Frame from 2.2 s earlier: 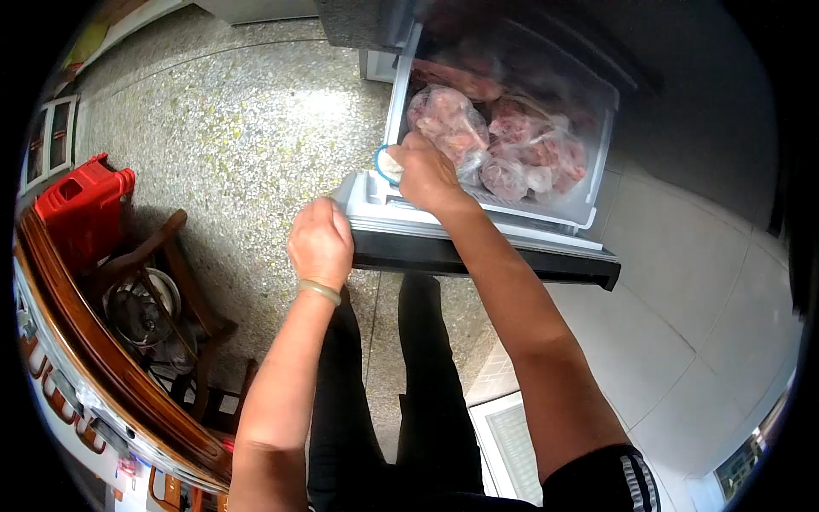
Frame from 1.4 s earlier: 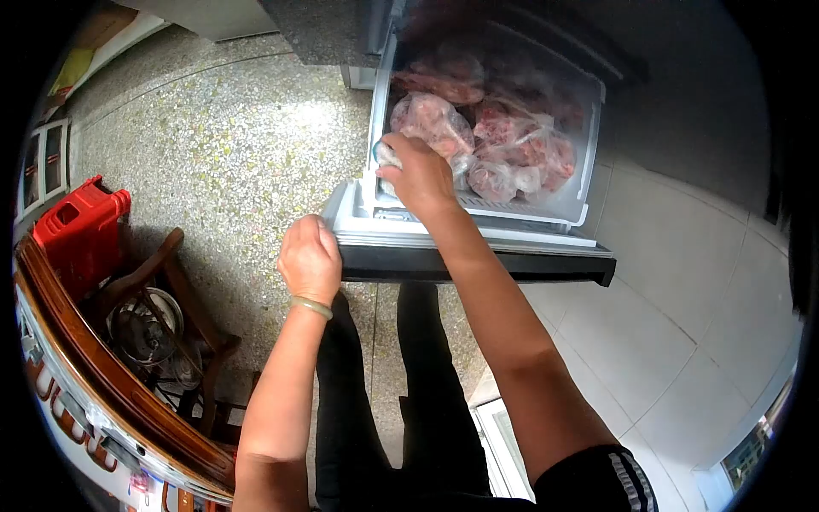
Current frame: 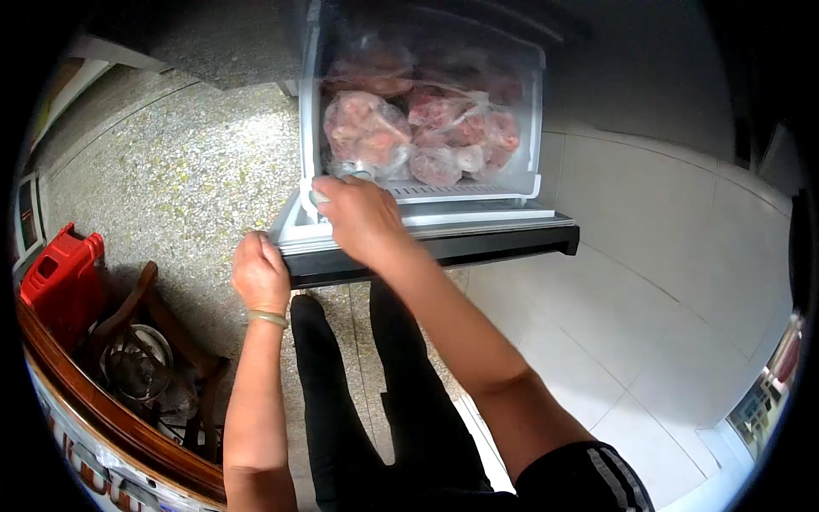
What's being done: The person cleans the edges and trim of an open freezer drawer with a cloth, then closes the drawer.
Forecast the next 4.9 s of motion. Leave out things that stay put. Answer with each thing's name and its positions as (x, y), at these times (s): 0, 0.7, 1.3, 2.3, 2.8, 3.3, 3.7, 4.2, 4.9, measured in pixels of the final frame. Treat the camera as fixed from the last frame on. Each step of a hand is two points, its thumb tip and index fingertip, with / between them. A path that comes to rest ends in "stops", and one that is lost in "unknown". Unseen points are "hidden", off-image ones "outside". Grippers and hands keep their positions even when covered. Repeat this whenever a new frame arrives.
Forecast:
white cloth with blue trim: (322, 196) (510, 185) (382, 173) (564, 196) (584, 183) (494, 221) (565, 211) (522, 204) (546, 218)
freezer drawer with black front: (425, 160) (424, 165) (434, 169) (433, 172) (433, 173) (432, 178) (425, 173) (406, 176) (389, 169)
right hand: (325, 213)/(320, 190) (514, 192)/(503, 185) (386, 198)/(378, 196) (561, 192)/(573, 179) (579, 191)/(587, 172) (444, 270)/(457, 233) (570, 205)/(562, 211) (529, 205)/(519, 206) (557, 229)/(545, 224)

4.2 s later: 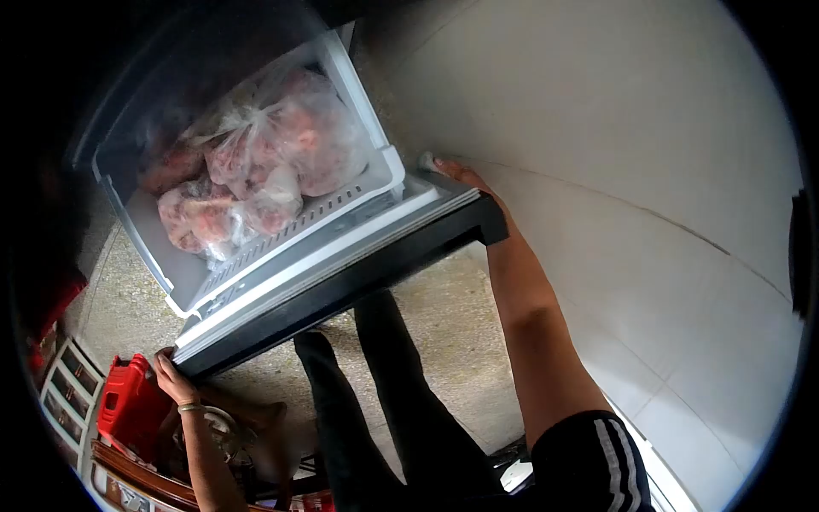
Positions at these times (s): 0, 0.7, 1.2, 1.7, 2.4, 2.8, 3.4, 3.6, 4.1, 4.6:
white cloth with blue trim: (430, 163) (459, 171) (473, 158) (475, 152) (239, 325) (479, 228) (234, 375) (269, 377) (315, 305) (442, 224)
freezer drawer with black front: (282, 211) (275, 207) (279, 214) (281, 208) (281, 200) (265, 225) (249, 235) (248, 238) (249, 221) (257, 220)
right hand: (434, 162)/(433, 166) (481, 180)/(467, 177) (486, 166)/(474, 156) (480, 170)/(470, 165) (237, 355)/(223, 347) (474, 249)/(484, 222) (220, 372)/(216, 359) (290, 369)/(278, 342) (266, 320)/(260, 302) (444, 203)/(444, 190)

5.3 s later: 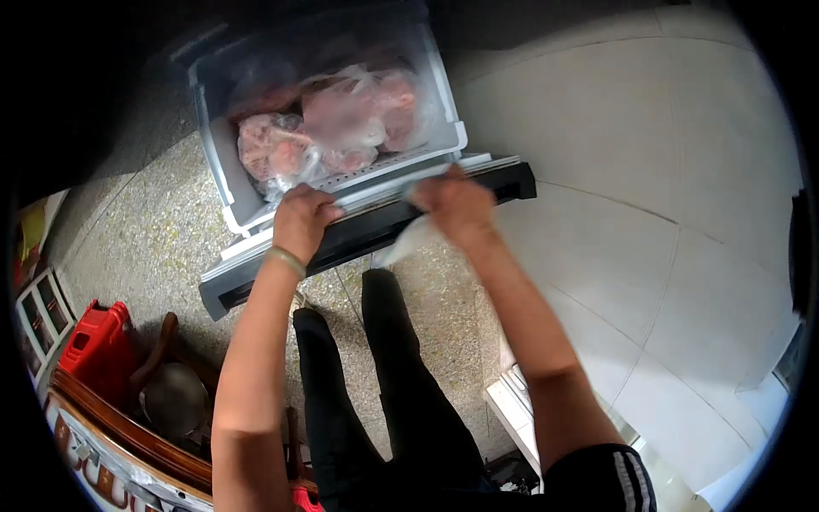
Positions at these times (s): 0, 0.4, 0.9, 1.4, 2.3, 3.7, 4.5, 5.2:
white cloth with blue trim: (415, 228) (431, 209) (407, 218) (366, 222) (287, 276) (247, 302) (309, 273) (495, 155)
freezer drawer with black front: (343, 161) (340, 160) (334, 167) (328, 168) (290, 181) (241, 205) (278, 186) (341, 157)
left hand: (331, 209)/(328, 199) (332, 204)/(330, 199) (335, 205)/(325, 201) (313, 214)/(306, 207) (213, 256)/(213, 264) (239, 334)/(221, 310) (201, 280)/(195, 269) (212, 252)/(214, 255)
right hand: (421, 197)/(426, 190) (380, 230)/(376, 217) (362, 224)/(366, 216) (340, 229)/(341, 219) (287, 241)/(304, 244) (249, 286)/(239, 275) (315, 299)/(308, 272) (479, 159)/(485, 150)

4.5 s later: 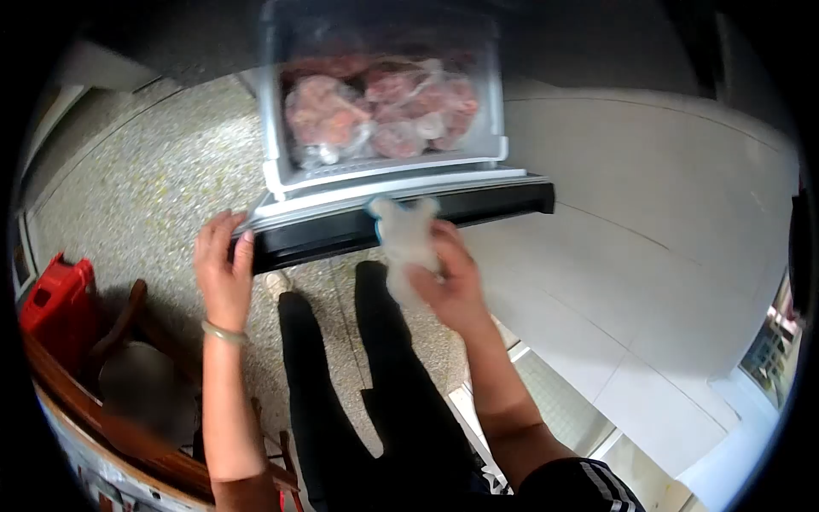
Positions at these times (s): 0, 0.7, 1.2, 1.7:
white cloth with blue trim: (407, 241) (535, 172) (454, 282) (451, 215)
freezer drawer with black front: (390, 147) (417, 140) (408, 142) (420, 129)
left hand: (247, 233)/(242, 219) (251, 205)/(248, 211) (233, 257)/(242, 261) (260, 204)/(267, 197)
right hand: (405, 269)/(410, 240) (522, 172)/(527, 166) (470, 251)/(467, 248) (463, 189)/(460, 190)

